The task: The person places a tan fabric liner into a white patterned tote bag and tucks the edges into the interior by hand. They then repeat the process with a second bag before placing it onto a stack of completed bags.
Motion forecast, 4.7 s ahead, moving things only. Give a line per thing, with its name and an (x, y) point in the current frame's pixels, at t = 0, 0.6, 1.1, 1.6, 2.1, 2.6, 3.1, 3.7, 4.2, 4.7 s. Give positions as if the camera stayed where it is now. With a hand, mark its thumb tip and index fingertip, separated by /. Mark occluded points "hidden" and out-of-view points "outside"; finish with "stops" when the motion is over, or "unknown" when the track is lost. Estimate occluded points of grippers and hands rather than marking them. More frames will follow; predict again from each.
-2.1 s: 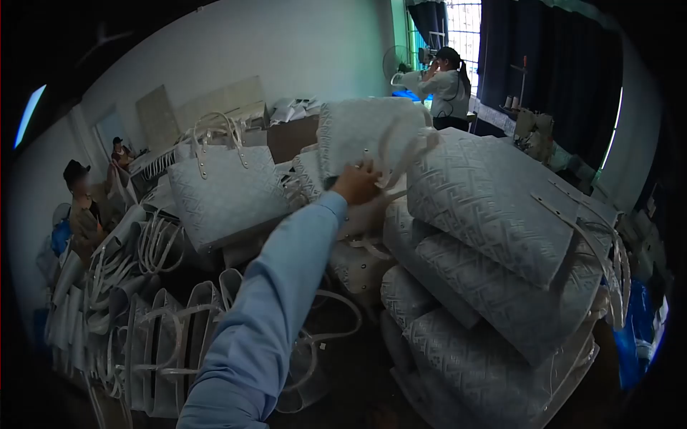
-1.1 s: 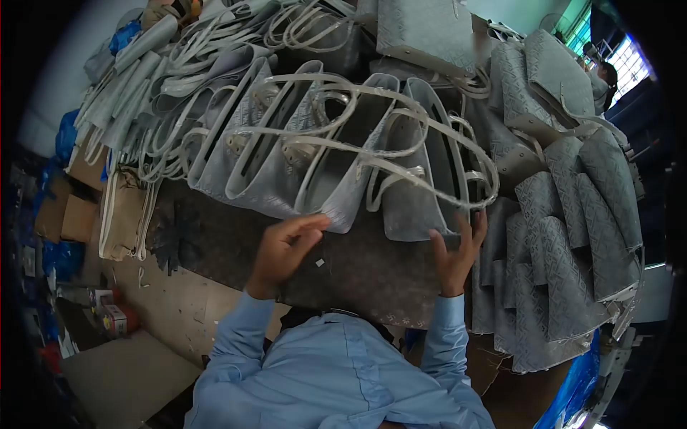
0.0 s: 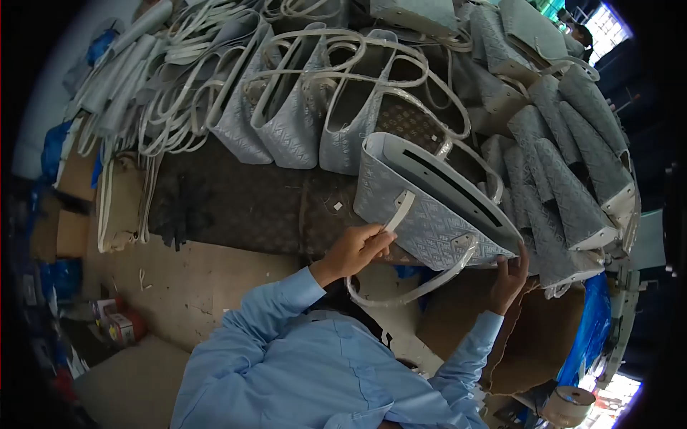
white patterned tote bag: (429, 209) (432, 211) (398, 197) (398, 197) (398, 197) (398, 197) (398, 197) (434, 220) (431, 239) (427, 244)
tan fabric liner: (124, 198) (124, 198) (124, 198) (118, 206) (140, 202) (140, 169) (438, 331) (599, 271) (509, 165) (441, 201)
left hand: (389, 238)/(393, 241) (376, 150)/(370, 164) (214, 231)/(222, 232) (97, 242)/(100, 246) (120, 239)/(111, 229) (122, 206)/(122, 196) (181, 213)/(184, 195) (429, 212)/(432, 186) (439, 213)/(428, 207) (428, 225)/(425, 222)
right hand: (497, 258)/(511, 243) (508, 257)/(503, 252) (403, 298)/(408, 293) (167, 252)/(171, 249) (99, 194)/(113, 191) (97, 214)/(97, 203) (374, 406)/(381, 403) (582, 378)/(591, 369) (579, 191)/(579, 175) (449, 196)/(446, 189)

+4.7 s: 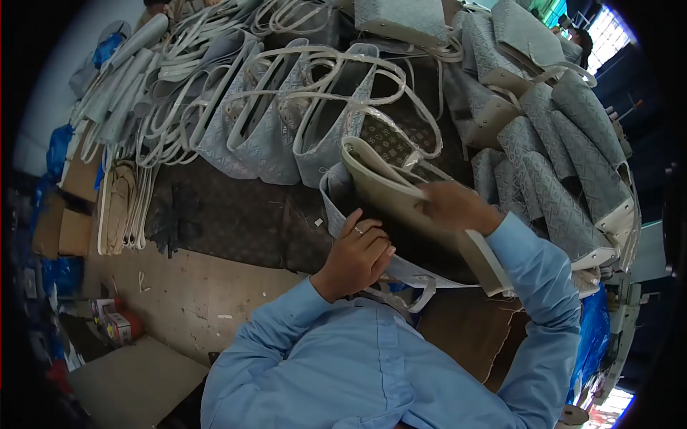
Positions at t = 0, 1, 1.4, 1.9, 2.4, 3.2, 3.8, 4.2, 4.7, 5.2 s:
white patterned tote bag: (403, 263) (425, 237) (427, 236) (428, 239) (424, 241) (428, 247) (430, 252) (377, 251) (384, 256) (383, 263)
tan fabric liner: (419, 220) (339, 110) (342, 115) (375, 141) (382, 146) (402, 162) (412, 185) (435, 239) (420, 245) (360, 233)
left hand: (388, 249)/(386, 245) (352, 208)/(343, 184) (350, 213)/(342, 186) (347, 199)/(344, 187) (348, 205)/(345, 186) (345, 188)/(340, 195) (343, 199)/(337, 196) (338, 197)/(331, 194) (315, 232)/(341, 227) (316, 236)/(326, 232)
right hand: (413, 219)/(413, 211) (355, 201)/(369, 205) (350, 206)/(369, 212) (353, 210)/(365, 214) (353, 212)/(365, 217) (350, 207)/(367, 209) (363, 208)/(366, 203) (390, 202)/(398, 198) (389, 269)/(404, 260) (368, 268)/(378, 268)

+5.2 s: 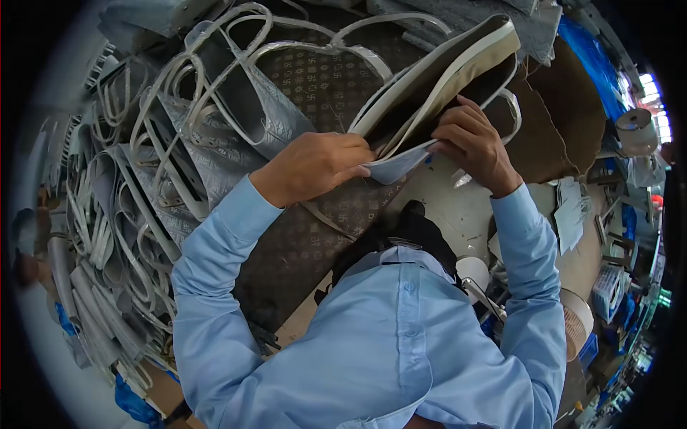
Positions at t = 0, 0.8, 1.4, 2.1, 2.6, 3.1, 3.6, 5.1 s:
white patterned tote bag: (419, 139) (435, 142) (484, 94) (434, 77) (424, 78) (420, 69) (426, 62) (425, 78)
tan fabric liner: (442, 91) (420, 109) (485, 66) (451, 86) (446, 89) (444, 84) (447, 77) (455, 92)
left hand: (366, 175)/(367, 162) (318, 229)/(319, 211) (499, 78)/(493, 56) (436, 93)/(444, 68) (431, 99)/(438, 71) (432, 94)/(436, 69) (430, 90)/(430, 70) (434, 98)/(437, 68)
right hand: (433, 147)/(440, 135) (474, 126)/(484, 109) (480, 115)/(484, 92) (464, 129)/(465, 109) (455, 128)/(460, 111) (461, 120)/(464, 100) (460, 75)/(457, 57) (468, 67)/(461, 62)

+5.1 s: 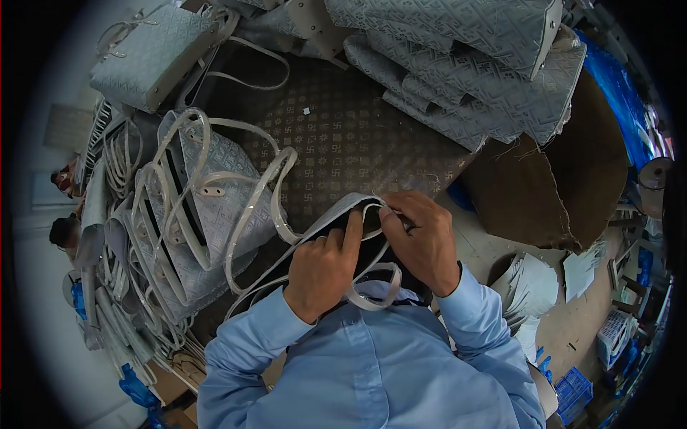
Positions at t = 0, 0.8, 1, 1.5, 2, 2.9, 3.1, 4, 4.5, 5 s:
white patterned tote bag: (327, 234) (323, 285) (317, 288) (330, 278) (289, 275) (305, 279) (290, 298) (301, 294) (302, 293) (305, 284)
tan fabric liner: (363, 247) (322, 269) (313, 267) (336, 256) (272, 266) (294, 262) (278, 283) (285, 275) (287, 274) (290, 278)
left hand: (346, 245)/(353, 210) (369, 203)/(371, 187) (374, 196)/(375, 195) (375, 200)/(363, 202) (388, 221)/(380, 219) (230, 313)/(226, 292) (244, 307)/(239, 294) (286, 302)/(300, 282) (294, 311)/(306, 292) (314, 296)/(300, 293)
right hand: (386, 213)/(384, 200) (385, 208)/(383, 201) (387, 209)/(382, 198) (386, 209)/(373, 212) (363, 188)/(351, 183) (375, 175)/(368, 158) (331, 258)/(306, 239) (317, 282)/(315, 274) (316, 284)/(316, 279) (365, 250)/(352, 235)

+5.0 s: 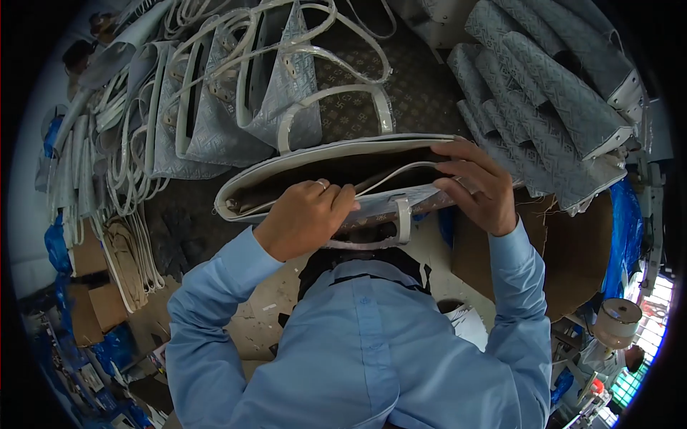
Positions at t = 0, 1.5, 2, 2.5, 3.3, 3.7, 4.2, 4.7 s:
white patterned tote bag: (360, 188) (358, 176) (357, 185) (365, 190) (370, 189) (360, 192) (334, 200) (317, 202)
tan fabric liner: (349, 174) (354, 169) (355, 178) (363, 188) (368, 186) (360, 190) (332, 196) (316, 197)
left hand: (354, 206)/(342, 196) (432, 208)/(420, 184) (429, 210)/(418, 195) (439, 208)/(426, 207) (443, 222)/(425, 216) (399, 234)/(389, 214) (289, 245)/(291, 216) (273, 243)/(277, 222)
right hand: (438, 186)/(439, 166) (446, 202)/(446, 164) (454, 209)/(454, 179) (455, 206)/(457, 179) (464, 218)/(458, 196) (440, 226)/(453, 207) (341, 239)/(344, 221) (312, 234)/(304, 212)

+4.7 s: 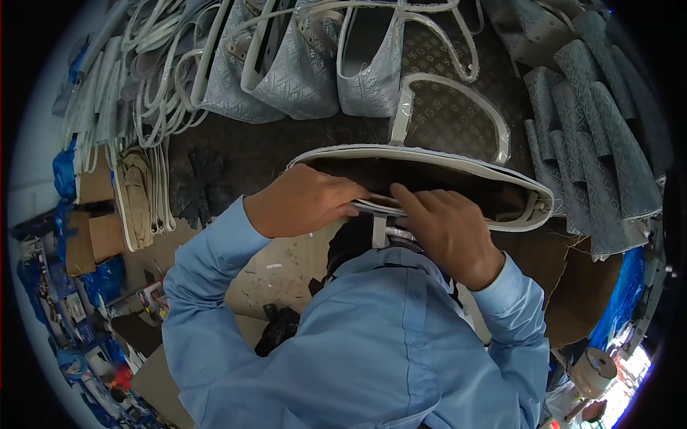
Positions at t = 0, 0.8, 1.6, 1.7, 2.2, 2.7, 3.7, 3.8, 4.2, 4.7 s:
white patterned tote bag: (419, 188) (414, 181) (386, 176) (382, 174) (388, 179) (384, 173) (434, 195) (433, 198) (488, 203) (488, 210)
tan fabric liner: (419, 182) (414, 179) (385, 178) (381, 177) (388, 182) (384, 176) (433, 196) (432, 199) (486, 204) (487, 209)
left hand: (353, 219)/(362, 196) (325, 201)/(335, 185) (298, 200)/(304, 144) (293, 190)/(301, 135) (285, 156)/(334, 134) (291, 153)/(336, 133) (314, 199)/(317, 179) (312, 207)/(312, 184) (469, 262)/(472, 219) (527, 254)/(518, 242)
right hand: (404, 220)/(404, 195) (388, 224)/(378, 204) (329, 223)/(325, 195) (321, 221)/(318, 192) (317, 217)/(317, 194) (312, 205)/(312, 191) (419, 231)/(438, 229) (450, 241)/(470, 239) (574, 239)/(553, 207) (546, 200)/(514, 192)

